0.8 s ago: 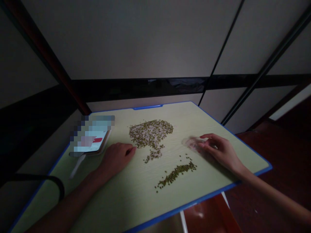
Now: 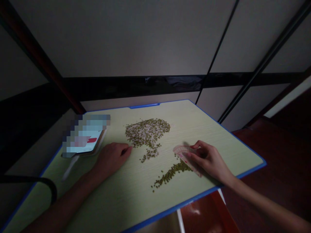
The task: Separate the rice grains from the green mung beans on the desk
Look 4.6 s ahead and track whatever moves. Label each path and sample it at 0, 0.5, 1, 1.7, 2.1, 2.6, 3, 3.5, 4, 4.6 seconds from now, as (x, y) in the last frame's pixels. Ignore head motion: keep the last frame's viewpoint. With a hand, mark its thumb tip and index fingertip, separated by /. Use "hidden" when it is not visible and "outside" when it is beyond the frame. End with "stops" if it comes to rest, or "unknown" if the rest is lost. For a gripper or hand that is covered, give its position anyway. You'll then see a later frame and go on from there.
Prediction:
clear pink plastic protractor: (186, 158) (174, 156) (161, 163) (134, 188) (168, 157) (203, 164) (191, 168) (177, 172) (166, 176) (160, 181)
small pile of green mung beans: (172, 172) (172, 173) (170, 176) (158, 186) (169, 179) (169, 179) (169, 179) (166, 180) (160, 186) (153, 192)
right hand: (188, 153)/(192, 153) (178, 155)/(180, 154) (163, 161)/(161, 157) (136, 186)/(133, 176) (171, 155)/(174, 152) (206, 160)/(212, 163) (193, 164)/(199, 168) (181, 166)/(187, 170) (170, 170)/(176, 173) (164, 174)/(171, 179)

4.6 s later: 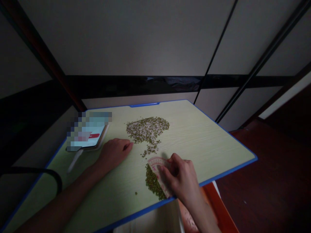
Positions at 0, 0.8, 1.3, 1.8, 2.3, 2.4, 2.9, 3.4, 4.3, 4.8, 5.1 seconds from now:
clear pink plastic protractor: (159, 173) (163, 165) (158, 156) (152, 157) (141, 170) (140, 175) (135, 192) (136, 198) (164, 175) (154, 188) (150, 194)
small pile of green mung beans: (154, 183) (150, 185) (150, 185) (150, 185) (148, 187) (148, 189) (148, 200) (150, 203) (151, 202) (146, 206) (141, 211)
right hand: (163, 166)/(170, 171) (165, 161)/(169, 161) (163, 155)/(164, 153) (158, 155)/(157, 154) (144, 168)/(144, 165) (143, 170)/(143, 168) (138, 187)/(137, 185) (139, 194)/(137, 190) (168, 174)/(173, 171) (161, 186)/(165, 183) (158, 195)/(163, 191)

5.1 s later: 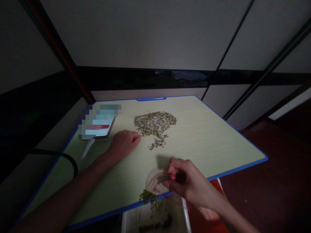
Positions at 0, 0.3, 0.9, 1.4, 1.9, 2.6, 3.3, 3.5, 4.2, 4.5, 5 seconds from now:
clear pink plastic protractor: (158, 183) (155, 165) (143, 190) (147, 191) (186, 110) (189, 108) (183, 112) (182, 112) (179, 112) (179, 113) (180, 114)
small pile of green mung beans: (149, 197) (147, 195) (147, 206) (155, 224) hidden hidden hidden hidden hidden hidden hidden
right hand: (166, 185)/(171, 181) (160, 163)/(158, 159) (146, 188)/(144, 180) (151, 190)/(147, 181) (189, 108)/(188, 105) (193, 106)/(191, 105) (188, 112)/(186, 107) (186, 112)/(184, 108) (183, 111)/(180, 108) (184, 112)/(181, 109) (185, 114)/(181, 111)

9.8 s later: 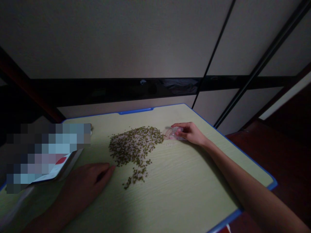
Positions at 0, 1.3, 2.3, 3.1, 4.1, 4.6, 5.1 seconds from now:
clear pink plastic protractor: (172, 133) (172, 134) (170, 135) (169, 136) (176, 137) (170, 149) (170, 149)
small bunch of white rice grains: (170, 144) (170, 144) (170, 144) (170, 144) (170, 144) (169, 157) (167, 163)
right hand: (175, 133)/(170, 129) (175, 135)/(169, 130) (174, 136)/(169, 131) (174, 138)/(168, 133) (177, 138)/(178, 133) (172, 151)/(176, 144) (173, 151)/(175, 145)

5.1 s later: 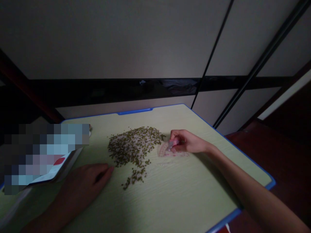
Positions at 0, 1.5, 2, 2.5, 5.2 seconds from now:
clear pink plastic protractor: (169, 150) (172, 136) stops
right hand: (172, 151)/(174, 145) (176, 137)/(176, 131) (176, 136)/(175, 131) (175, 137)/(174, 133) (174, 138)/(172, 134)

